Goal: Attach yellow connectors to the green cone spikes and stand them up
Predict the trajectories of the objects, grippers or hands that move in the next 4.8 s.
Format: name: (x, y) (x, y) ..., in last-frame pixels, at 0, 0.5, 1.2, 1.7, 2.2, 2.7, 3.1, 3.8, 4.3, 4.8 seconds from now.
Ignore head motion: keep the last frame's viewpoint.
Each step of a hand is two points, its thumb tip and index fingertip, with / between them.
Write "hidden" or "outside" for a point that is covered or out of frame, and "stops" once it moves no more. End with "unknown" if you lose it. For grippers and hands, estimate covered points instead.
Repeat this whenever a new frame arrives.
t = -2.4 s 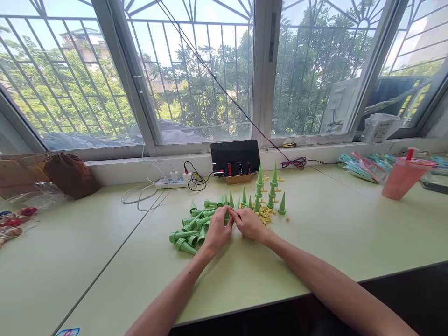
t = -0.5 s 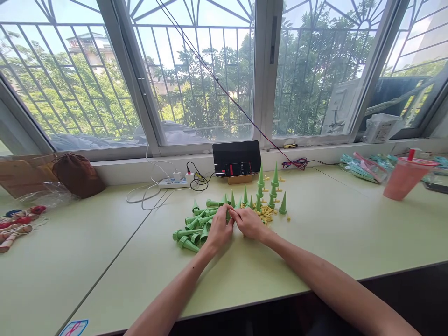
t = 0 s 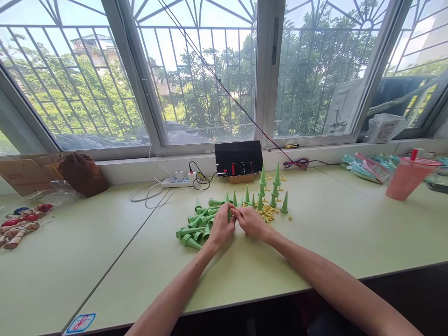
left hand: (233, 216)/(236, 211) (231, 217)/(235, 205) (231, 220)/(237, 211) (232, 219)/(236, 212) (231, 219)/(236, 210) (234, 215)/(237, 211) (234, 214)/(237, 211) (234, 214)/(237, 211) (234, 213)/(236, 209) (237, 214)/(232, 197)
right hand: (232, 210)/(236, 220) (231, 213)/(237, 220) (230, 216)/(238, 223) (231, 215)/(239, 222) (231, 215)/(240, 222) (234, 212)/(238, 220) (234, 212)/(239, 221) (234, 211)/(239, 222) (233, 210)/(240, 221) (237, 201)/(238, 209)

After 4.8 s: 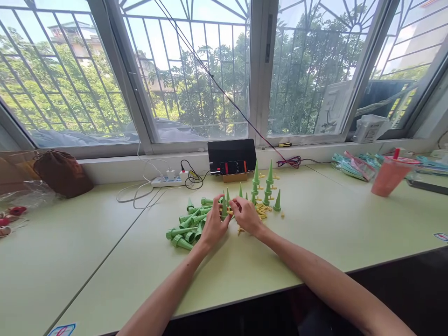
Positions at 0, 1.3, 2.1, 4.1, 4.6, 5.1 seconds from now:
green cone spike: (225, 210) (226, 214) (240, 175) hidden hidden hidden
left hand: (230, 213)/(226, 196) (231, 217)/(232, 205) (229, 211)/(228, 208) (229, 213)/(230, 211) stops
right hand: (230, 201)/(231, 208) (229, 207)/(233, 209) (243, 169)/(243, 172) unknown

